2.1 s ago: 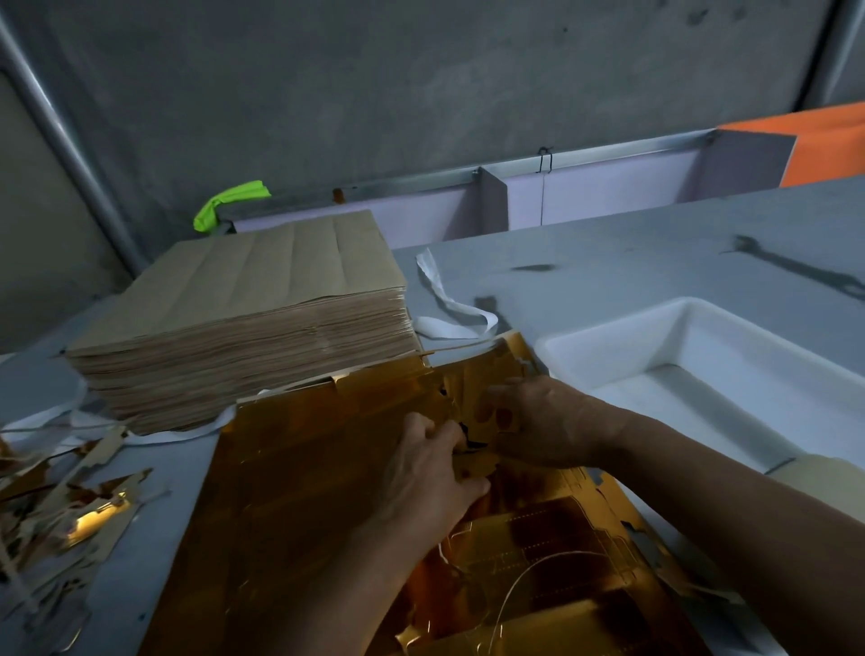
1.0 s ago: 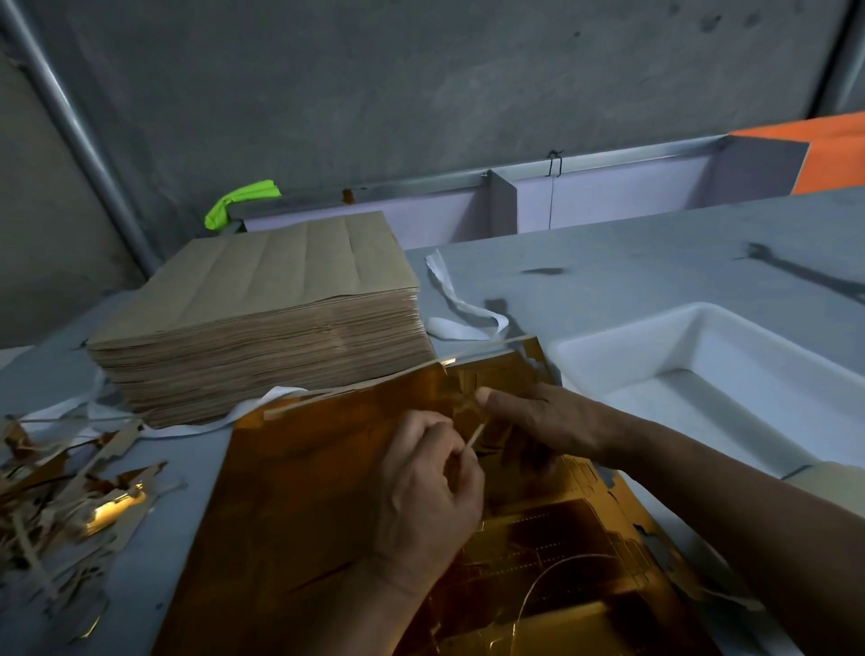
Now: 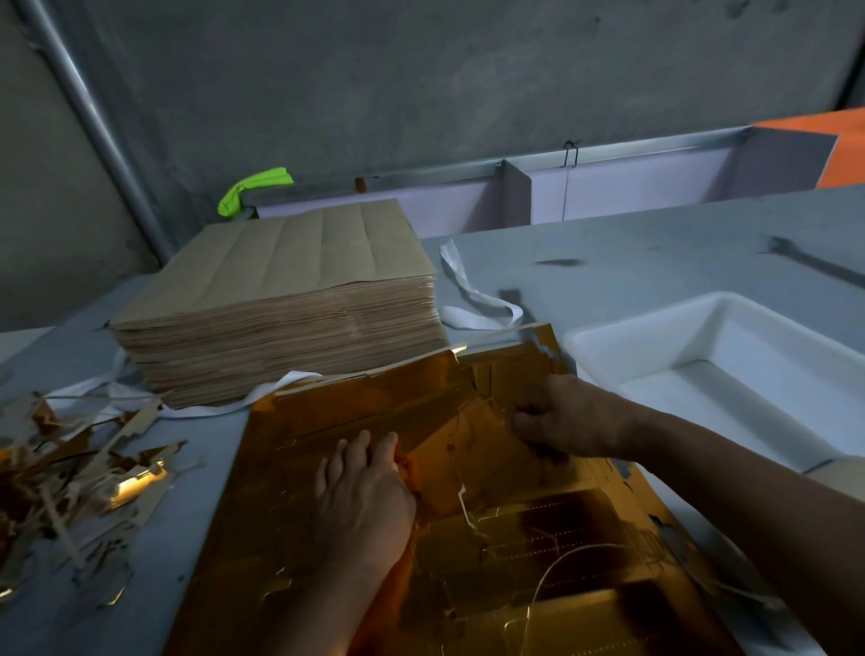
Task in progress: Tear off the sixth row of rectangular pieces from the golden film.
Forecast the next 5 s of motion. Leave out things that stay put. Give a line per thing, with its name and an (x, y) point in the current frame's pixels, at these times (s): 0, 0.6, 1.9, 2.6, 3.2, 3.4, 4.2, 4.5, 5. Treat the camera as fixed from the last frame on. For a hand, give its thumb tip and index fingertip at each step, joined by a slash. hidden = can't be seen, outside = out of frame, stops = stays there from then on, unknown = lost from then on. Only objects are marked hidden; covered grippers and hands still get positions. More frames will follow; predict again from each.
golden die-cut film sheet: (412, 527) (416, 533) (426, 514) (427, 509) (419, 506) (419, 507) (415, 503) (408, 509) (405, 510)
rectangular golden piece: (470, 453) (478, 429) (525, 395) (534, 391) (530, 391) (529, 392) (509, 399) stops
left hand: (403, 463)/(390, 416) (403, 466)/(392, 417) (485, 410)/(498, 414) (456, 374)/(453, 375) (470, 430)/(443, 395) (459, 433)/(445, 396) (415, 406)/(417, 407) (424, 418)/(426, 421) (358, 386)/(355, 385)
right hand: (505, 417)/(523, 438) (522, 374)/(515, 383) (558, 318)/(559, 298) (546, 326)/(550, 303) (540, 339)/(540, 319) (539, 339)/(539, 320) (524, 384)/(527, 395) (503, 379)/(496, 379) (501, 416)/(508, 423)

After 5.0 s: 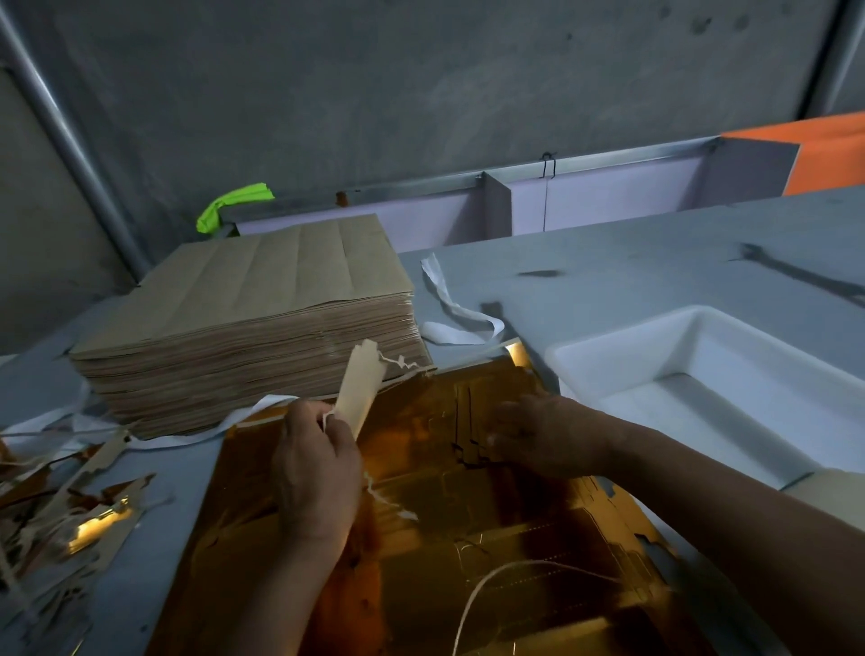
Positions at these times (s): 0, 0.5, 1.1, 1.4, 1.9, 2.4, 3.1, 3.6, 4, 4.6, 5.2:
golden die-cut film sheet: (385, 541) (389, 535) (395, 534) (387, 537) (405, 534) (405, 535) (409, 536) (411, 542) (410, 535) (425, 504) (424, 509)
rectangular golden piece: (355, 390) (360, 366) (492, 397) (466, 401) (462, 398) (464, 402) (472, 395) (465, 388) (467, 386) (468, 379) (459, 363)
left hand: (334, 411)/(331, 410) (337, 387)/(332, 386) (471, 460)/(481, 459) (498, 477)/(495, 483) (400, 448)/(406, 416) (408, 448)/(408, 421) (408, 450)/(413, 422) (408, 450)/(408, 415) (412, 449)/(416, 421) (436, 379)/(448, 338) (417, 362)/(432, 371)
right hand: (483, 436)/(489, 443) (489, 461)/(483, 454) (500, 343)/(482, 367) (506, 422)/(487, 371) (493, 394)/(475, 389) (506, 413)/(496, 424) (510, 390)/(511, 414) (493, 363)/(505, 402) (495, 372)/(505, 401) (480, 376)/(499, 412) (506, 340)/(485, 387)

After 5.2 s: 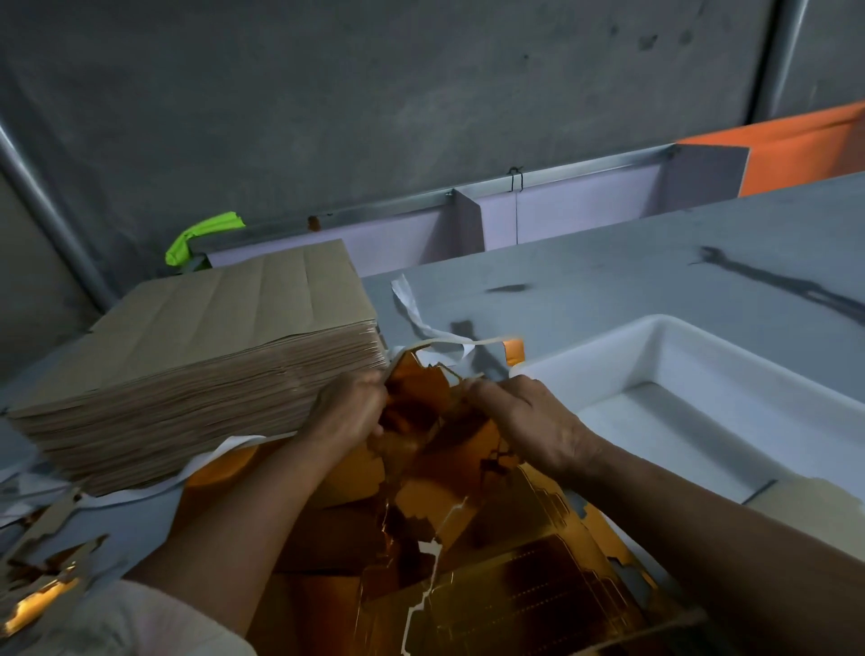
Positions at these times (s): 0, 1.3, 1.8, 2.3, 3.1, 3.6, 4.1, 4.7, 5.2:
rectangular golden piece: (419, 392) (460, 414) (443, 448) hidden hidden hidden hidden hidden hidden
rectangular golden piece: hidden hidden hidden (411, 437) (366, 429) (320, 425) (364, 408) (412, 430) (415, 425)
left hand: (379, 393)/(394, 402) (366, 465)/(370, 437) (380, 471)/(370, 434) (341, 421)/(363, 447) (325, 444)/(313, 429) (287, 442)/(286, 445) (333, 435)/(327, 422) (369, 456)/(366, 428) (344, 428)/(361, 412)
right hand: (461, 368)/(444, 418) (480, 377)/(493, 414) (467, 413)/(469, 430) (460, 408)/(460, 419) (465, 424)/(465, 448) (461, 444)/(466, 463) (434, 447)/(482, 477) (446, 408)/(453, 441) (457, 399)/(461, 425)

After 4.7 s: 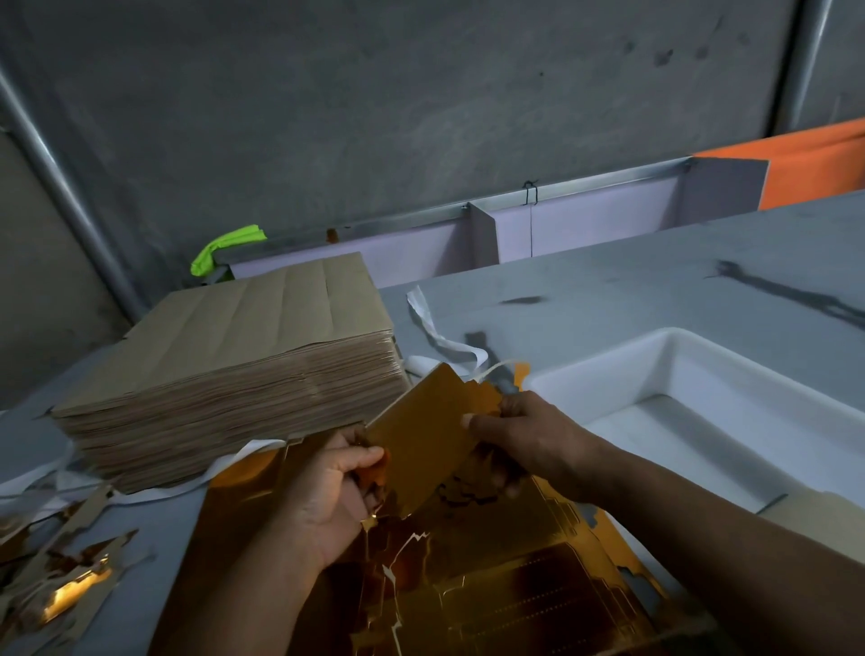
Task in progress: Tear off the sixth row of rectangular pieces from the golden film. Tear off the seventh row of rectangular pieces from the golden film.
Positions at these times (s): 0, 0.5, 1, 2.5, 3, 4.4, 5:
golden die-cut film sheet: (399, 561) (398, 562) (401, 560) (405, 558) (416, 554) (405, 551) (394, 557)
rectangular golden piece: (426, 436) (429, 431) (432, 427) (401, 408) (443, 407) (471, 432) (463, 429)
left hand: (384, 460)/(382, 434) (361, 433)/(377, 418) (369, 432)/(371, 439) (384, 426)/(354, 389) (439, 421)/(408, 393) (397, 428)/(368, 381) (371, 440)/(392, 423)
right hand: (459, 415)/(466, 448) (470, 407)/(473, 432) (474, 403)/(478, 427) (504, 347)/(501, 357) (477, 389)/(466, 382) (492, 437)/(474, 409) (488, 451)/(474, 400)

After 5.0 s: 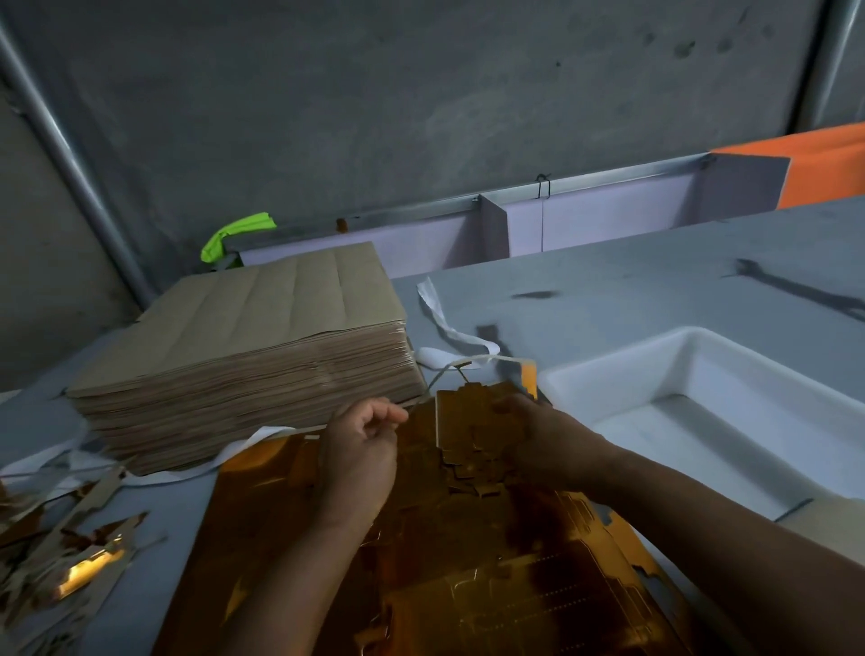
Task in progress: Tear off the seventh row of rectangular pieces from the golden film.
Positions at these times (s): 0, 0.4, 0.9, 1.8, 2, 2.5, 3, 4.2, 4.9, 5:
golden die-cut film sheet: (406, 548) (396, 554) (395, 555) (389, 539) (381, 537) (414, 531) (437, 538) (431, 554) stops
rectangular golden piece: hidden (337, 458) (334, 456) (329, 411) (324, 396) (399, 396) (427, 425) (429, 432) stops
left hand: (383, 430)/(405, 414) (292, 474)/(282, 440) (303, 470)/(280, 442) (286, 421)/(295, 431) (272, 408)/(290, 420) (338, 394)/(350, 401) (368, 430)/(387, 456) (365, 431)/(386, 451) (358, 431)/(380, 449) (355, 432)/(380, 449)
right hand: (501, 445)/(487, 394) (499, 434)/(481, 403) (486, 476)/(472, 451) (485, 477)/(472, 453) (486, 478)/(471, 449) (490, 417)/(473, 429) (490, 433)/(482, 444) (493, 420)/(493, 438) stops

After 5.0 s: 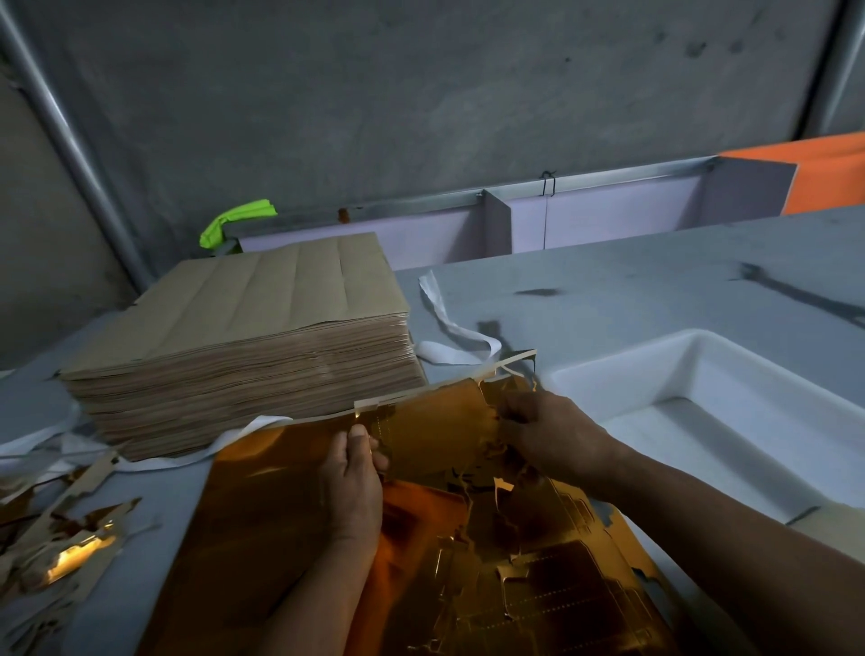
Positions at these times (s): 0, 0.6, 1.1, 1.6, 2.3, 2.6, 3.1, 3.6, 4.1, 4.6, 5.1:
rectangular golden piece: (432, 427) (453, 432) (445, 431) (457, 435) stops
left hand: (355, 424)/(379, 442) (342, 408)/(363, 421) (336, 393)/(358, 403) (337, 398)/(356, 412) (348, 400)/(366, 413) (350, 398)/(365, 410) (337, 400)/(355, 416) (339, 402)/(357, 414) (352, 400)/(368, 414) (365, 383)/(383, 401) (343, 391)/(373, 420)
right hand: (501, 417)/(496, 430) (500, 435)/(486, 433) (484, 464)/(466, 453) (486, 501)/(466, 481) (456, 462)/(455, 458) (477, 470)/(466, 459) (472, 443)/(470, 455) (482, 427)/(485, 439) (469, 396)/(478, 425) (458, 459)/(465, 457) (485, 437)/(476, 429)

